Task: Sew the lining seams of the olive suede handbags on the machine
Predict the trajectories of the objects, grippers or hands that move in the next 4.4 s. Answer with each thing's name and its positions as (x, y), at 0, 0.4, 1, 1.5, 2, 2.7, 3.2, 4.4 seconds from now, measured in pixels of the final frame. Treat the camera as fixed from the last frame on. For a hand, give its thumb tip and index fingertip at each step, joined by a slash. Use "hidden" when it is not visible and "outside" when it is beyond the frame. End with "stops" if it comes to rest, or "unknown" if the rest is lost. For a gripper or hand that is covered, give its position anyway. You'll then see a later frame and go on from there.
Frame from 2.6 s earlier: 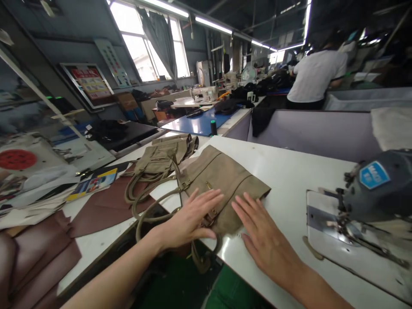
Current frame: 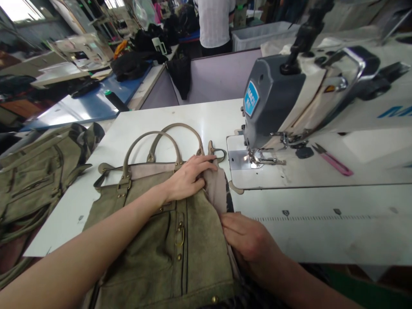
olive suede handbag: (164, 236) (164, 236) (166, 237) (168, 232) (199, 211) (198, 205) (197, 207) (180, 214)
left hand: (202, 181)/(219, 172) (215, 178)/(221, 160) (219, 171)/(208, 162) (220, 164)/(214, 160) (243, 155)/(237, 149) (245, 153)/(243, 150) (242, 151)/(243, 148) (248, 253)/(253, 249)
right hand: (227, 234)/(208, 235) (238, 239)/(218, 233) (240, 258)/(219, 242) (240, 250)/(220, 238) (270, 234)/(245, 224) (270, 232)/(245, 222) (271, 228)/(245, 221) (267, 274)/(241, 252)

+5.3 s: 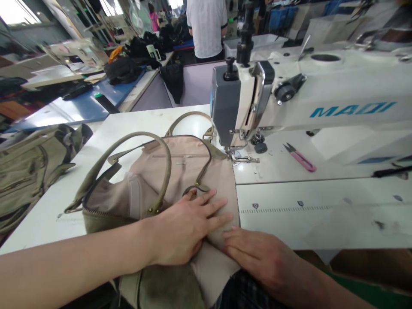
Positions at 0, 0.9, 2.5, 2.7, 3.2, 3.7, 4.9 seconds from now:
olive suede handbag: (164, 210) (180, 172) (178, 206) (175, 212) (173, 204) (175, 188) (172, 180)
left hand: (200, 234)/(233, 216) (220, 189)/(230, 187) (268, 237)/(264, 235) (230, 189)/(226, 181) (220, 193)/(228, 177) (216, 170)/(223, 160) (194, 233)/(227, 212)
right hand: (242, 259)/(222, 254) (235, 200)/(224, 204) (228, 207)/(213, 207) (233, 215)/(215, 210) (234, 213)/(221, 209) (235, 183)/(221, 183) (239, 223)/(226, 222)

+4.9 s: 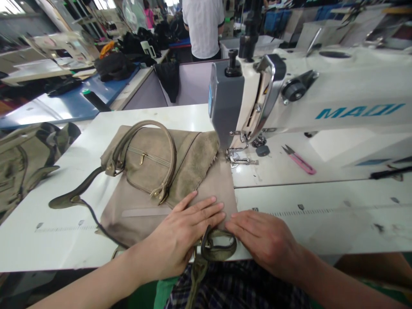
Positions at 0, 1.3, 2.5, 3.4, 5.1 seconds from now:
olive suede handbag: (167, 185) (172, 146) outside (107, 235) (116, 236)
left hand: (192, 242)/(227, 218) (208, 176)/(224, 174) (103, 219)/(93, 224) (163, 203)/(167, 172) (180, 174)/(174, 170)
right hand: (241, 232)/(226, 230) (236, 187)/(224, 173) (162, 159)/(146, 147) (197, 228)/(180, 211) unknown

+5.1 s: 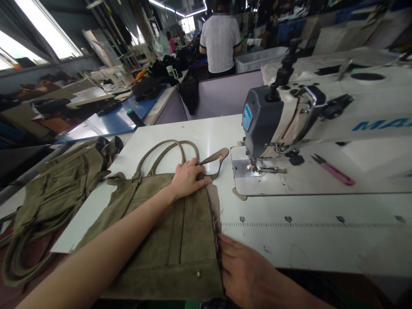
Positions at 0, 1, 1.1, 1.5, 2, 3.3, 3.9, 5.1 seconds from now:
olive suede handbag: (161, 232) (213, 201) (212, 197) (212, 197) (208, 195) (194, 217) (199, 222) (202, 217)
left hand: (211, 180)/(204, 177) (246, 160)/(244, 155) stops

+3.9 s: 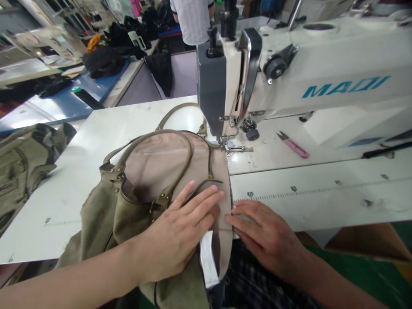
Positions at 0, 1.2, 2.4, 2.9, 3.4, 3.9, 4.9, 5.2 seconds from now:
olive suede handbag: (154, 210) (160, 204) (162, 179) (162, 159) (151, 190) (160, 203) stops
left hand: (201, 239)/(221, 213) (227, 175)/(238, 161) (216, 197)/(211, 188) (198, 160)/(197, 160) (215, 218)/(219, 208) (206, 201)/(224, 179) (190, 204)/(217, 175) (190, 206)/(219, 176)
right hand: (241, 227)/(227, 220) (232, 244)/(222, 239) (241, 205)/(228, 207) (230, 176)/(221, 176) (235, 190)/(216, 186) (239, 210)/(219, 206) (231, 186)/(218, 179) (237, 189)/(224, 177)

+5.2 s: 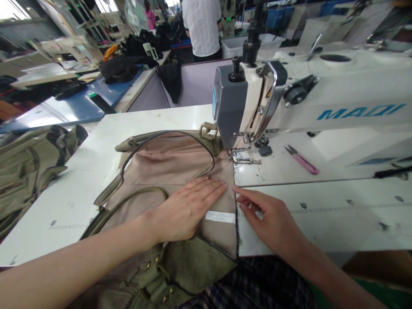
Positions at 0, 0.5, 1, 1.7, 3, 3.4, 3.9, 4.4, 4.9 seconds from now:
olive suede handbag: (167, 216) (168, 215) (168, 215) (171, 210) (171, 190) (176, 199) (173, 202) (174, 188) (176, 178)
left hand: (198, 217)/(228, 189) (198, 215)/(226, 186) (196, 215)/(225, 183) (202, 221)/(228, 192) (239, 245)/(217, 235) (239, 266)/(234, 221) (212, 196)/(217, 171) (220, 189)/(230, 175) (234, 234)/(219, 211)
right hand: (247, 203)/(234, 190) (240, 213)/(224, 196) (234, 200)/(224, 195) (244, 219)/(226, 212) (245, 204)/(222, 198) (238, 240)/(232, 246) (234, 243)/(221, 247) (238, 224)/(227, 230) (239, 207)/(230, 209)

